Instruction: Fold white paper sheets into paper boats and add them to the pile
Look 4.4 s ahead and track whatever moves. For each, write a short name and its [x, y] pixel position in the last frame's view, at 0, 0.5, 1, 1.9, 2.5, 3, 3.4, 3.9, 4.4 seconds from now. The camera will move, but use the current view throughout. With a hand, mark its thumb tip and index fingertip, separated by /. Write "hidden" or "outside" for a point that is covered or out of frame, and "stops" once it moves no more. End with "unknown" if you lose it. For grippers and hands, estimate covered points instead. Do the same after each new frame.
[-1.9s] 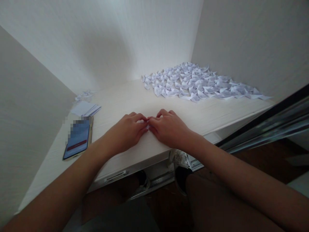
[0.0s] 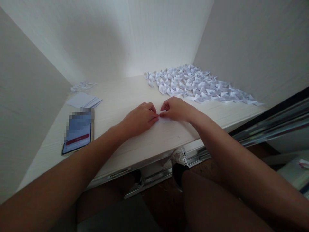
left hand: [158, 118]/[158, 119] [158, 118]/[156, 118] [157, 118]/[155, 119] [159, 117]/[156, 120] [158, 117]/[156, 120] [159, 119]/[157, 121] [162, 123]/[158, 121] stops
right hand: [162, 114]/[161, 114] [164, 115]/[162, 109] [167, 117]/[159, 118] [165, 119]/[159, 120] [166, 119]/[160, 121] [165, 119]/[159, 120] [164, 120]/[158, 116] [169, 125]/[164, 120] [174, 129]/[168, 122]

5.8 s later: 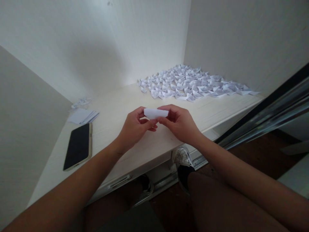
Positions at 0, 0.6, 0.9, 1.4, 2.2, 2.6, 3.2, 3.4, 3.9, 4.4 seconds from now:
folded white paper: [156, 113] [155, 117] [156, 117] [161, 118] [158, 118] [157, 116] [158, 117] [158, 117] [162, 119] [160, 124]
left hand: [163, 121]/[155, 115] [162, 123]/[155, 113] [163, 123]/[157, 111] [165, 124]/[159, 116] [160, 123]/[159, 117] [158, 118]/[155, 120] [161, 119]/[153, 119] [161, 120]/[154, 116] [157, 115]/[156, 116] [156, 120]/[157, 122]
right hand: [157, 119]/[156, 111] [161, 119]/[152, 114] [161, 120]/[154, 115] [160, 122]/[160, 117] [164, 116]/[162, 117] [160, 120]/[161, 116] [160, 120]/[161, 116] [159, 119]/[160, 119] [159, 120]/[162, 124] [160, 124]/[162, 127]

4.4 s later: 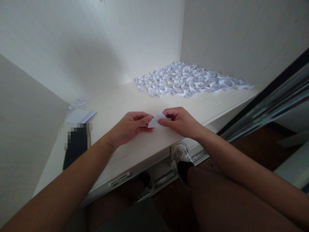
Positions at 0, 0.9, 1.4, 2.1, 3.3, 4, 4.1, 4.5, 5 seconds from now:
folded white paper: [157, 121] [157, 113] [158, 113] [157, 115] [158, 114] [156, 113] [156, 113] [157, 112] [158, 108]
right hand: [158, 121]/[160, 124] [163, 110]/[162, 108] [164, 109]/[164, 110] [162, 113]/[163, 110] [170, 103]/[166, 111] [162, 118]/[162, 112] [162, 118]/[162, 113] [162, 117]/[163, 116] [161, 111]/[166, 112]

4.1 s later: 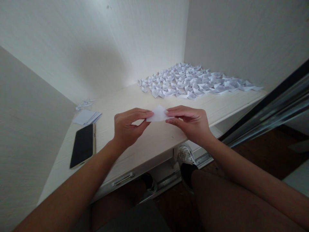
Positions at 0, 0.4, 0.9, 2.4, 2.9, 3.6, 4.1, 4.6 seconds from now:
left hand: [152, 117]/[155, 116] [160, 122]/[158, 117] [160, 116]/[156, 115] [155, 115]/[153, 117] [159, 118]/[156, 122] [157, 115]/[155, 114] [152, 119]/[154, 118] [151, 120]/[151, 116]
right hand: [165, 120]/[166, 115] [166, 119]/[166, 118] [165, 113]/[169, 114] [157, 110]/[165, 115] [158, 117]/[159, 121] [166, 113]/[165, 114] [168, 117]/[164, 115] [161, 121]/[161, 117]

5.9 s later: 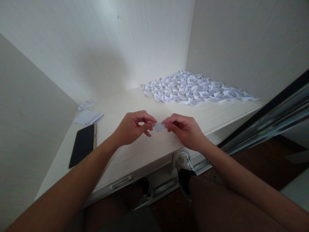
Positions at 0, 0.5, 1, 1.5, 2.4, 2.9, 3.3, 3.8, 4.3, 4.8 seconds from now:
folded white paper: [159, 127] [159, 130] [159, 131] [159, 131] [159, 139] [164, 133] [160, 124] [160, 130] [163, 133] [163, 126]
left hand: [156, 124]/[157, 124] [156, 133]/[155, 129] [156, 131]/[154, 129] [156, 132]/[153, 130] [159, 139]/[154, 145] [163, 133]/[159, 140] [157, 122]/[154, 129] [159, 129]/[157, 132] [162, 133]/[160, 133] [161, 125]/[162, 127]
right hand: [165, 125]/[162, 126] [164, 126]/[161, 128] [164, 128]/[161, 128] [165, 128]/[161, 129] [163, 136]/[165, 138] [167, 131]/[166, 128] [166, 123]/[164, 119] [165, 127]/[163, 125] [166, 128]/[165, 126] [166, 120]/[167, 120]

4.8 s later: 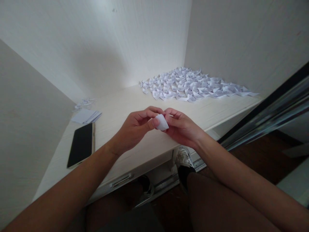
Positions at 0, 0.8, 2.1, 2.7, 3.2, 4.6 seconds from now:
folded white paper: [162, 122] [156, 114] [160, 117] [157, 120] [158, 120] [156, 118]
left hand: [160, 121]/[162, 123] [160, 117]/[151, 105] [158, 117]/[159, 115] [158, 121]/[156, 120] [159, 120]/[159, 122] [157, 118]/[154, 114]
right hand: [165, 116]/[166, 117] [158, 118]/[160, 115] [154, 121]/[155, 120] [157, 118]/[155, 118] [159, 120]/[157, 122] [156, 118]/[158, 120]

